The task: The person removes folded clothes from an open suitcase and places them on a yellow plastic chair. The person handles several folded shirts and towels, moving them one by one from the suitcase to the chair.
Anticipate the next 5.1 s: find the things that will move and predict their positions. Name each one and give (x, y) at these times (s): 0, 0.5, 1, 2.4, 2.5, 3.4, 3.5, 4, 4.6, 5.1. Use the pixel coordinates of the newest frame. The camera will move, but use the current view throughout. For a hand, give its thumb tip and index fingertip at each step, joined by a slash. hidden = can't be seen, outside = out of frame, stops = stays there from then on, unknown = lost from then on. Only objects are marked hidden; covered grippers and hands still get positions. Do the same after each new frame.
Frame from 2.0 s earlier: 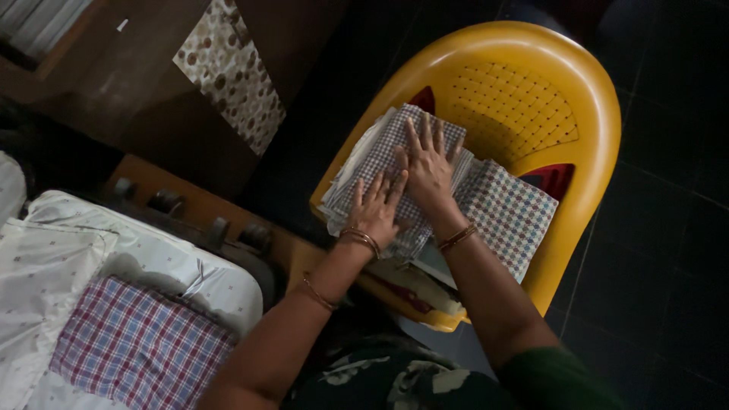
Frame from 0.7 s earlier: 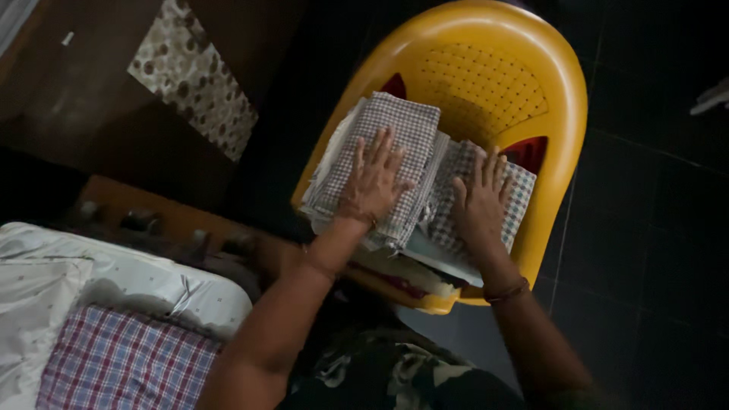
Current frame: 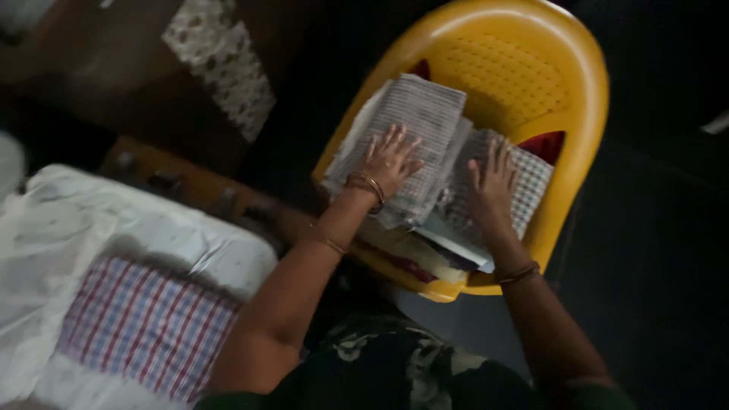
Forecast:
red and blue plaid cloth: (148, 328) (148, 328) (166, 322) (127, 349) (130, 351) (117, 368) (116, 374) (115, 377) (118, 370) (137, 360)
left hand: (421, 164)/(418, 138) (188, 232)/(186, 214) (148, 349)/(112, 361) (92, 393)/(105, 381) (99, 395)/(106, 390) (98, 407)/(113, 396) outside/(108, 403) (116, 389)/(110, 401) (120, 388)/(117, 399) (104, 398)/(112, 402)
right hand: (470, 162)/(493, 139) (229, 248)/(217, 237) (188, 301)/(189, 285) (122, 376)/(117, 364) (113, 352)/(110, 337) (140, 353)/(162, 351) (133, 359)/(158, 352) (114, 376)/(69, 346) (89, 354)/(45, 340) (117, 401)/(109, 407)

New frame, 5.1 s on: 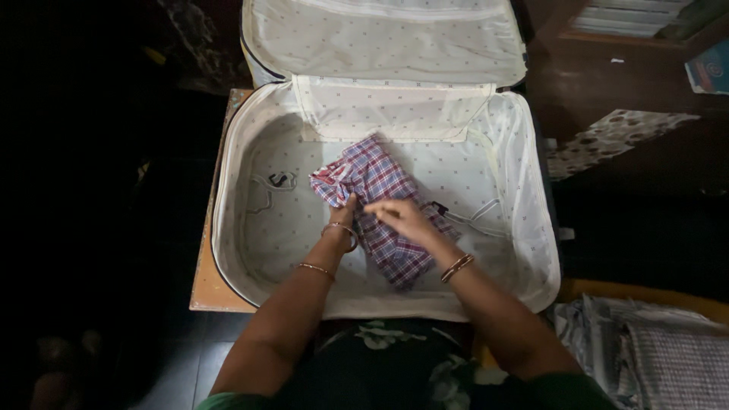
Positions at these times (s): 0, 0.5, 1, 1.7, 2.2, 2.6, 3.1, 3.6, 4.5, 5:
red and blue plaid cloth: (383, 203) (384, 203) (363, 163) (365, 194) (366, 199) (366, 208) (399, 148) (395, 157) (391, 206) (449, 184)
left hand: (355, 194)/(343, 196) (370, 204)/(343, 202) (360, 163)/(339, 124) (363, 194)/(360, 172) (319, 181)/(298, 182) (323, 184)/(301, 182) (310, 171)/(320, 190) (308, 155)/(329, 151) (357, 197)/(342, 202) (405, 163)/(386, 166)
right hand: (376, 216)/(367, 210) (370, 239)/(365, 228) (439, 167)/(431, 160) (435, 183)/(439, 173) (405, 197)/(417, 180) (396, 199)/(401, 199) (422, 158)/(419, 150) (441, 166)/(433, 154) (422, 215)/(428, 213) (494, 197)/(491, 191)

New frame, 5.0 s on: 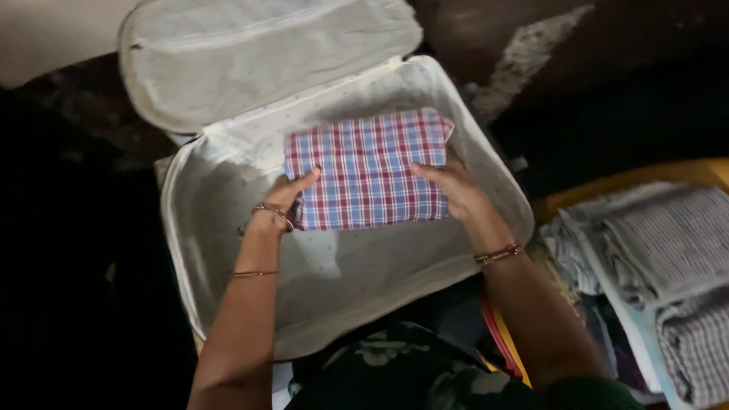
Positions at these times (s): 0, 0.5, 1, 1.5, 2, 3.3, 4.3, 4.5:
red and blue plaid cloth: (369, 171) (657, 215) outside outside outside outside stops
left hand: (320, 169)/(309, 177) (527, 189)/(510, 173) outside/(724, 308) outside outside outside outside outside
right hand: (412, 167)/(412, 160) (670, 236)/(671, 207) outside outside outside outside outside outside

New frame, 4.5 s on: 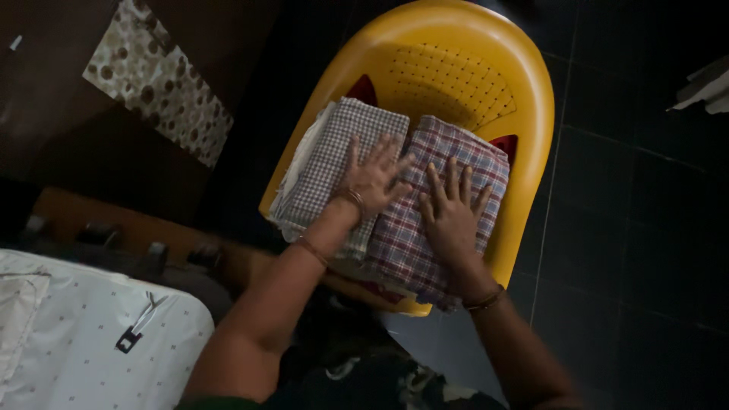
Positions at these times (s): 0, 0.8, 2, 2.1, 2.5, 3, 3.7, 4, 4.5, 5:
red and blue plaid cloth: (440, 207) (440, 207) (452, 207) (451, 209) (452, 216) (446, 212) stops
left hand: (411, 187)/(410, 152) (375, 162)/(366, 128) (430, 212)/(430, 173) (429, 211)/(427, 173) (428, 217)/(425, 178) (423, 222)/(422, 186) (399, 187)/(395, 151) (384, 173)/(378, 136) (380, 221)/(383, 168) (277, 253)/(280, 185)
right hand: (420, 195)/(432, 166) (406, 191)/(415, 166) (488, 199)/(498, 189) (483, 196)/(498, 188) (444, 157)/(457, 141) (429, 162)/(442, 144) (401, 190)/(415, 160) (393, 213)/(407, 178) (387, 240)/(398, 196) (460, 197)/(447, 157)

